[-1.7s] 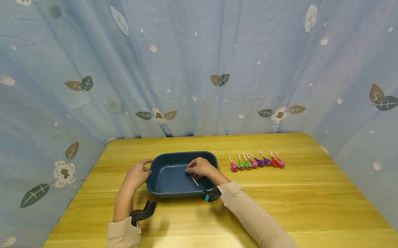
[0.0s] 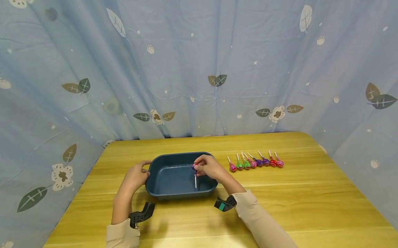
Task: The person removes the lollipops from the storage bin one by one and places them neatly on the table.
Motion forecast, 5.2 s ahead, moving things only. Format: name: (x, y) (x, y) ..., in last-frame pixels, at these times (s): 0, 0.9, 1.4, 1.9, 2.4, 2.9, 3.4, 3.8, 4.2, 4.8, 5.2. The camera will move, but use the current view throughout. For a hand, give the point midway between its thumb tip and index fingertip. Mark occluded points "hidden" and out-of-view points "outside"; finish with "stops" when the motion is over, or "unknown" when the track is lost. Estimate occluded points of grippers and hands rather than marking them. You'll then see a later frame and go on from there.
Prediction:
purple lollipop: (195, 170) (212, 163) (218, 160) (228, 153) (238, 149) (242, 149) (255, 147) (268, 146) (282, 147) (289, 156) (288, 159)
right hand: (192, 166) (211, 160) (219, 156) (230, 150) (238, 148) (243, 148) (257, 146) (269, 146) (282, 148) (289, 156) (291, 160)

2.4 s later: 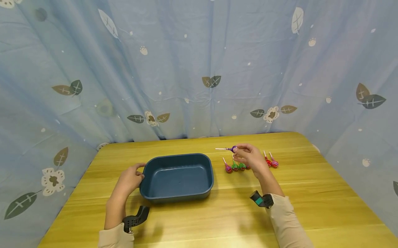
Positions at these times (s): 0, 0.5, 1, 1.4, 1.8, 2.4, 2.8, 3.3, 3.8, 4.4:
purple lollipop: (233, 149) (237, 149) (249, 148) (263, 147) (276, 147) (283, 156) (282, 159) (280, 161) stops
right hand: (233, 149) (238, 148) (251, 147) (263, 146) (276, 148) (283, 156) (285, 160) (284, 161) stops

